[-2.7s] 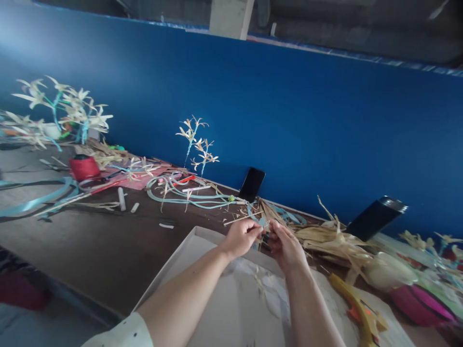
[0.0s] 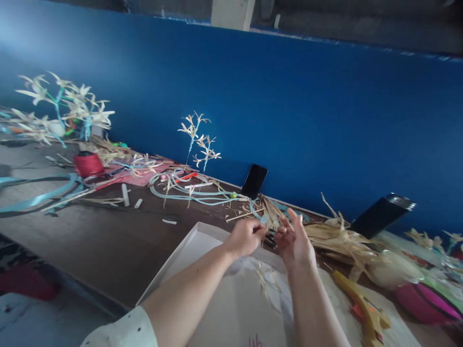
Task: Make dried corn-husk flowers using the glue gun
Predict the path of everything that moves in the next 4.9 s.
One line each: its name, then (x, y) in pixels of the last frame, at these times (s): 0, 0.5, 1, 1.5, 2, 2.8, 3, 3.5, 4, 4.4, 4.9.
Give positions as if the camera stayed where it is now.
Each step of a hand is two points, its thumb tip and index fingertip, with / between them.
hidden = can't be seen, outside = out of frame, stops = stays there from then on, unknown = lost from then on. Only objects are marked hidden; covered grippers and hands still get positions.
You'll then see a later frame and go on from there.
left hand: (268, 230)/(267, 237) (260, 222)/(263, 228) (256, 218)/(258, 224) (259, 221)/(260, 227) (260, 222)/(260, 228) (263, 226)/(261, 232) (264, 228)/(262, 233) stops
right hand: (296, 216)/(289, 211) (273, 220)/(273, 221) (285, 218)/(284, 219) (274, 220)/(274, 218) (268, 221)/(268, 218) (276, 219)/(274, 224) stops

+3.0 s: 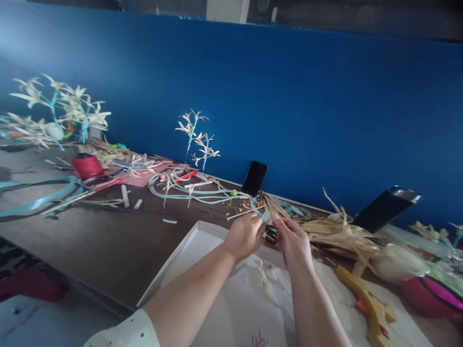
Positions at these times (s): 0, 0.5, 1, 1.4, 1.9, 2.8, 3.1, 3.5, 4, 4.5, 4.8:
right hand: (275, 216)/(273, 220) (276, 216)/(273, 220) (275, 216)/(274, 218) (275, 216)/(276, 219) (275, 215)/(275, 221) (292, 212)/(284, 211) (276, 217)/(277, 216) (269, 220)/(268, 217) stops

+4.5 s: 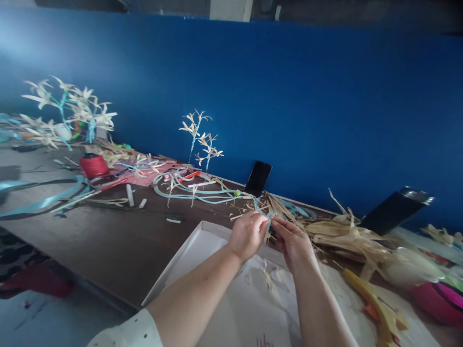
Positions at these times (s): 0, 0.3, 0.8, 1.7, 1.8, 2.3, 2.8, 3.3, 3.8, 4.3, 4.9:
left hand: (268, 222)/(268, 226) (268, 221)/(269, 224) (269, 219)/(267, 222) (278, 231)/(273, 235) (278, 232)/(273, 235) (274, 233)/(272, 234) (273, 231)/(271, 234) (271, 223)/(269, 226) (268, 218)/(267, 221) (266, 218)/(265, 221) (264, 218)/(263, 219)
right hand: (273, 221)/(272, 218) (275, 221)/(274, 217) (274, 220)/(273, 217) (281, 219)/(275, 216) (281, 219)/(275, 217) (281, 219)/(276, 219) (282, 218)/(277, 217) (283, 218)/(281, 214) (272, 222)/(269, 215) stops

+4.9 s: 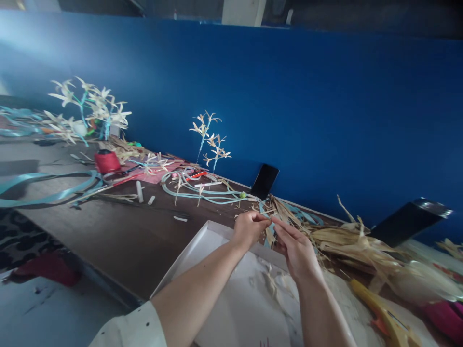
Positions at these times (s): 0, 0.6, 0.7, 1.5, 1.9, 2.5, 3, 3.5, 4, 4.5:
left hand: (271, 221)/(269, 223) (268, 220)/(265, 221) (267, 220)/(265, 221) (266, 221)/(262, 222) (269, 222)/(264, 221) (267, 223)/(263, 226) (275, 228)/(269, 225) (278, 229)/(276, 230) (275, 228)/(274, 231) (273, 227)/(273, 230)
right hand: (276, 225)/(273, 218) (273, 225)/(271, 217) (273, 225)/(270, 217) (273, 226)/(270, 217) (273, 225)/(270, 217) (273, 223)/(270, 218) (278, 221)/(277, 223) (282, 221)/(282, 223) (280, 221)/(281, 223) (280, 222)/(280, 227)

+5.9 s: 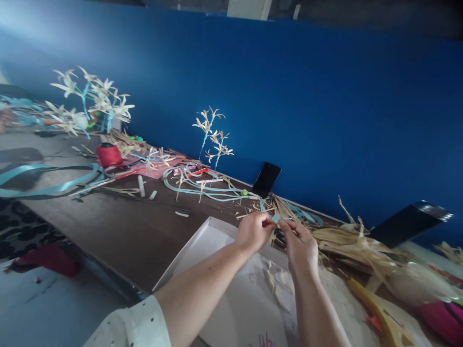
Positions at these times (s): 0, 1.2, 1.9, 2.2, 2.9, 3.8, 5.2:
left hand: (274, 224)/(276, 226) (266, 216)/(268, 217) (268, 219)/(270, 222) (270, 221)/(270, 224) (268, 214)/(268, 217) (281, 222)/(277, 228) (283, 227)/(279, 231)
right hand: (282, 220)/(281, 222) (274, 222)/(274, 216) (277, 223)/(275, 221) (281, 224)/(278, 221) (284, 221)/(285, 218) (284, 222)/(281, 216) (277, 222)/(283, 221)

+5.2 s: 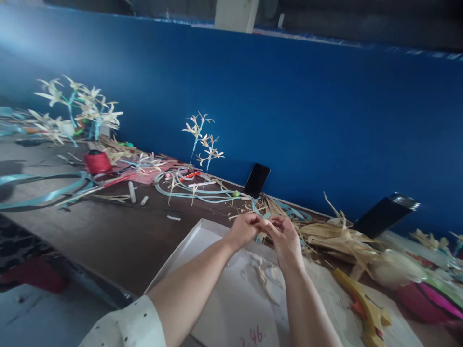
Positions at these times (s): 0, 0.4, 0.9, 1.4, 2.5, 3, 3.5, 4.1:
left hand: (270, 224)/(267, 228) (267, 218)/(267, 219) (269, 218)/(268, 222) (273, 226)/(271, 232) (269, 220)/(268, 225) (275, 228)/(274, 233) (264, 213)/(265, 216) (263, 213)/(265, 217)
right hand: (265, 219)/(271, 219) (260, 221)/(261, 219) (276, 218)/(274, 210) (273, 218)/(275, 214) (276, 217)/(276, 218) (280, 218)/(282, 224) (281, 218)/(280, 212) (281, 217)/(280, 220)

